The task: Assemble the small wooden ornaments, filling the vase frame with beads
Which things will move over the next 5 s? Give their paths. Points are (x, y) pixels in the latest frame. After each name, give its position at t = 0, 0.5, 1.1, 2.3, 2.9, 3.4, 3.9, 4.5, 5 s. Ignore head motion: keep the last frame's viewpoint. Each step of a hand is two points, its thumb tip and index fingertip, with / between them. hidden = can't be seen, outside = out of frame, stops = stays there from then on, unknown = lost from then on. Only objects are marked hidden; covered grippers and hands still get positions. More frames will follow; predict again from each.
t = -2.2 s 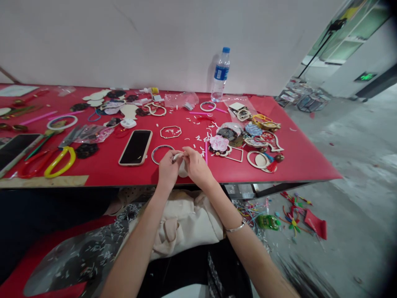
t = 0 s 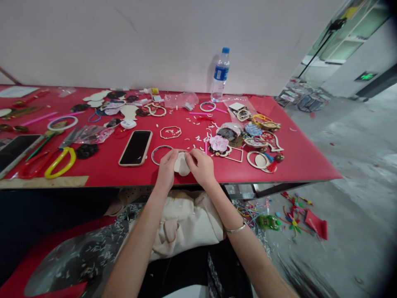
cream flower-shaped cutout: (182, 164) (184, 162) (184, 160) (185, 156) stops

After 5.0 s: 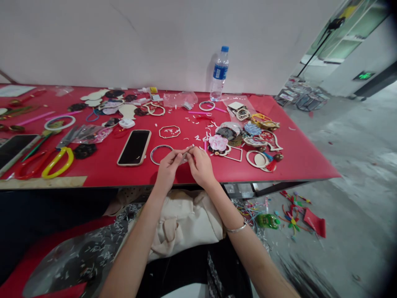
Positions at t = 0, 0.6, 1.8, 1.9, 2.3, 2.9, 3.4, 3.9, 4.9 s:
cream flower-shaped cutout: (185, 156) (185, 156) (184, 161) (184, 161) (184, 163) stops
left hand: (183, 154)/(188, 150) (183, 154)/(188, 150) (174, 150)/(179, 150) (174, 151)/(180, 150) (175, 150)/(180, 151) (176, 151)/(182, 150) (177, 151)/(183, 151) (178, 151)/(183, 151) (185, 155)/(185, 153)
right hand: (188, 155)/(187, 158) (189, 155)/(189, 159) (201, 151)/(197, 150) (202, 150)/(197, 151) (201, 148)/(197, 150) (197, 150)/(195, 149) (202, 148)/(197, 150) (196, 151)/(194, 151) (191, 155)/(188, 151)

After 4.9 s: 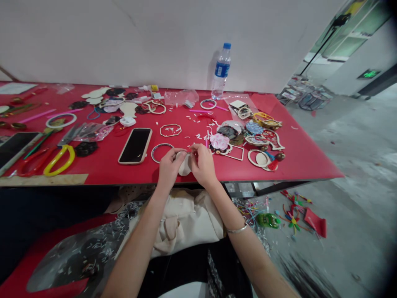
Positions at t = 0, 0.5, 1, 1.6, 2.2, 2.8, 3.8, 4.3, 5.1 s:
cream flower-shaped cutout: (185, 165) (185, 161) (184, 162) (184, 163) (184, 164) (184, 163) (184, 162) (185, 157) (186, 156)
right hand: (192, 154)/(189, 149) (193, 154)/(189, 150) (194, 153)/(192, 148) (192, 155)/(188, 152) (189, 156)/(186, 153) (193, 153)/(190, 156) (191, 150)/(195, 151) (190, 152)/(190, 157) (192, 154)/(190, 157)

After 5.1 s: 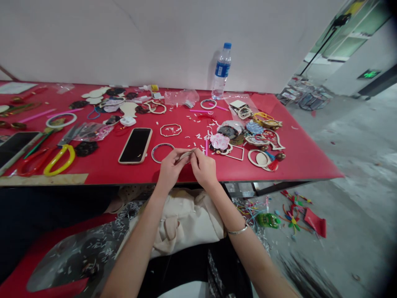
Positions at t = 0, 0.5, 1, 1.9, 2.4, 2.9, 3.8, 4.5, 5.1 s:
left hand: (190, 157)/(190, 152) (191, 157)/(191, 153) (188, 156)/(188, 151) (182, 153)/(180, 147) (186, 156)/(185, 150) (186, 155)/(184, 150) (182, 152)/(179, 147) (183, 153)/(181, 148) (171, 157)/(171, 158)
right hand: (192, 154)/(190, 157) (192, 155)/(190, 158) (194, 155)/(192, 160) (198, 148)/(193, 150) (194, 152)/(192, 150) (202, 150)/(199, 147) (199, 153)/(196, 150) (194, 151)/(190, 153) (198, 152)/(194, 150)

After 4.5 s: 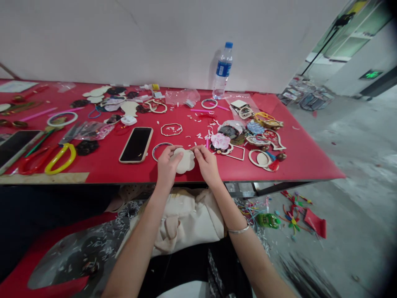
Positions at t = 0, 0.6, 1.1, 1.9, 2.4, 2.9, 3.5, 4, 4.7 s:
thin round ring frame with blue pattern: (164, 152) (164, 151) (180, 146) (184, 147) (180, 149) (183, 149) (185, 152) (169, 150) (167, 152)
left hand: (184, 152)/(181, 148) (172, 157)/(172, 158) (178, 156)/(181, 156) (179, 156)/(182, 152) (186, 161)/(188, 158) (186, 161)/(188, 158) (180, 157)/(182, 158) (169, 152)/(173, 155) (191, 167)/(190, 157)
right hand: (195, 150)/(190, 152) (199, 152)/(195, 150) (193, 153)/(189, 141) (193, 151)/(196, 142) (188, 154)/(192, 149) (191, 153)/(195, 148) (197, 151)/(200, 151) (187, 160)/(186, 162) (201, 151)/(204, 144)

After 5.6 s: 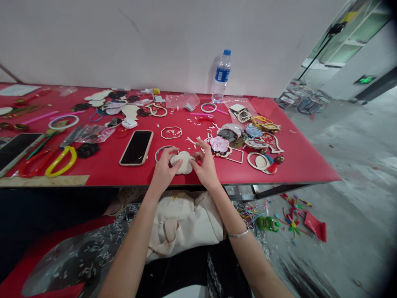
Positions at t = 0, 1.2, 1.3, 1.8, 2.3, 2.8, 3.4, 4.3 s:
cream flower-shaped cutout: (182, 162) (184, 168) (183, 168) (184, 171) (181, 171) (179, 160) stops
left hand: (182, 160)/(179, 152) (180, 157)/(181, 158) (179, 157)/(181, 160) (183, 159)/(181, 164) (182, 158)/(180, 164) (176, 156)/(180, 147) (179, 159)/(183, 150) (180, 160)/(184, 150)
right hand: (190, 160)/(196, 141) (192, 156)/(196, 148) (192, 156)/(195, 148) (190, 155)/(188, 152) (185, 165)/(180, 165) (182, 155)/(183, 144) stops

